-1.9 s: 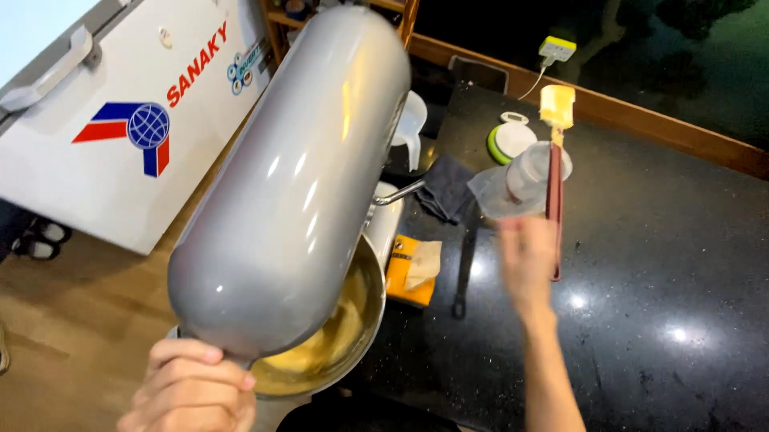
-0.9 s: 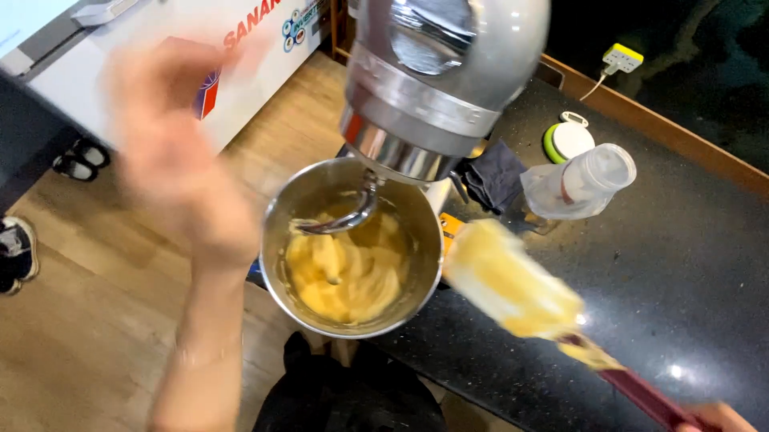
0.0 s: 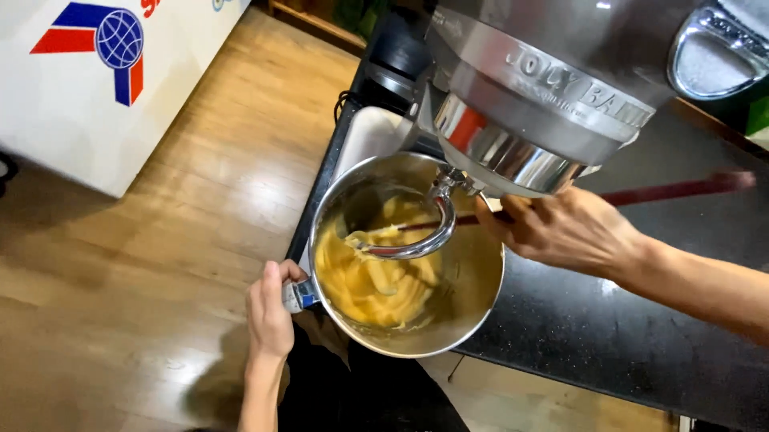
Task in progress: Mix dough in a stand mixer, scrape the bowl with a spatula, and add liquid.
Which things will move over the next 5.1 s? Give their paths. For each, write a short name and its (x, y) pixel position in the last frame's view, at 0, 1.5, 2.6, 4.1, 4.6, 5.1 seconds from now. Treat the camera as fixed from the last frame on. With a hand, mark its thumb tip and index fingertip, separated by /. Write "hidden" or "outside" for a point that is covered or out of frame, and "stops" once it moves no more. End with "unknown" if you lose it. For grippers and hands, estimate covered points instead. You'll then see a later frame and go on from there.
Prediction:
red-handled spatula: (541, 209) (392, 322) (429, 386) (589, 272) (547, 188) (526, 182)
left hand: (270, 262)/(303, 285) (321, 298)/(307, 273) (406, 236)/(387, 227) (312, 312)/(286, 267) (293, 315)/(305, 267) (293, 314)/(306, 267)
right hand: (519, 219)/(477, 200) (399, 321)/(369, 336) (400, 398)/(386, 366) (679, 312)/(622, 286) (566, 192)/(523, 169) (545, 177)/(489, 178)

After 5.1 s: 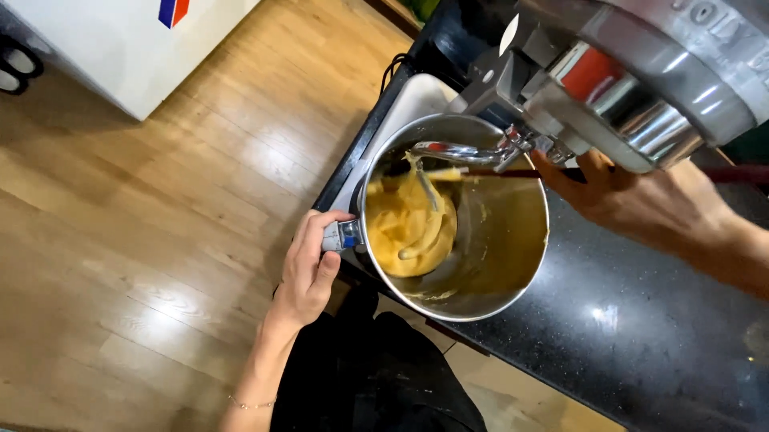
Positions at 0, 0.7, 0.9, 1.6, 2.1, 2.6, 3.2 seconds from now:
red-handled spatula: (577, 175) (564, 263) (551, 320) (430, 296) (554, 298) (582, 230) (577, 318)
left hand: (334, 255)/(344, 217) (378, 256)/(353, 204) (375, 255)/(351, 206) (372, 267)/(352, 222) (386, 267)/(362, 215) (358, 295)/(302, 242) (543, 205)/(437, 81)
right hand: (596, 173)/(538, 165) (574, 271)/(564, 274) (521, 295)/(509, 316) (428, 242)/(402, 214) (527, 286)/(513, 294) (634, 221)/(565, 236) (652, 382)/(606, 345)

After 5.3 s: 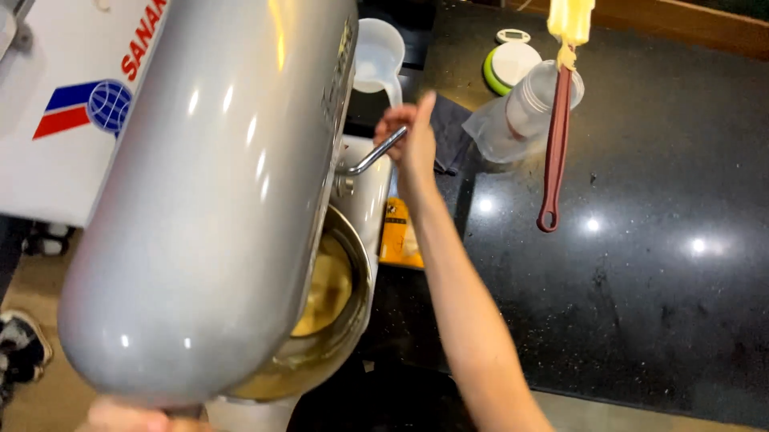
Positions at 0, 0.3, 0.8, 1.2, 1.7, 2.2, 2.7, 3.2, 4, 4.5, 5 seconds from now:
silver stand mixer tilt head: (216, 192) (201, 233) (170, 326) (159, 271) stops
clear oil pitcher with white lid: hidden hidden hidden hidden hidden outside outside outside (223, 29) (240, 44) outside
left hand: (164, 415)/outside outside outside outside outside (89, 190)/(85, 179) (137, 146)/(145, 135) (11, 50)/outside unknown
right hand: (430, 101)/(388, 117) (346, 179)/(355, 159) (371, 169)/(366, 172) outside (74, 252)/(85, 229) (171, 258)/(187, 249) (197, 233)/(211, 228) (237, 144)/(237, 147) (304, 71)/(311, 79) (290, 102)/(297, 97) (192, 123)/(212, 118)

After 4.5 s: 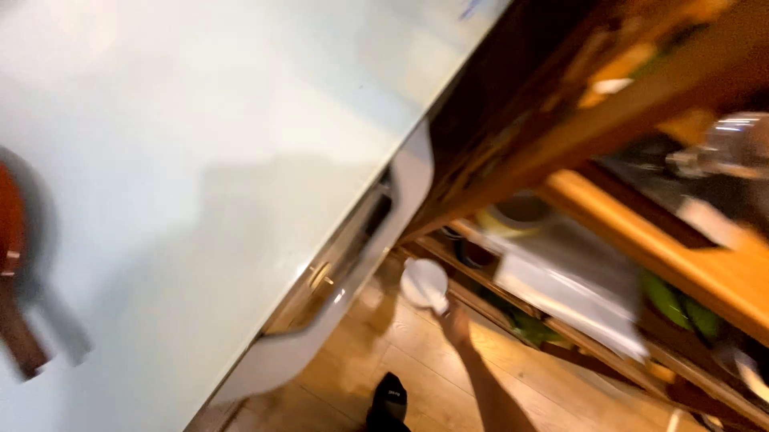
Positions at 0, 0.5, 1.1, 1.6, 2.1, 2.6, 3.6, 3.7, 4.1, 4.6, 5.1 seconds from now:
right hand: (433, 310)/(442, 298) outside unknown

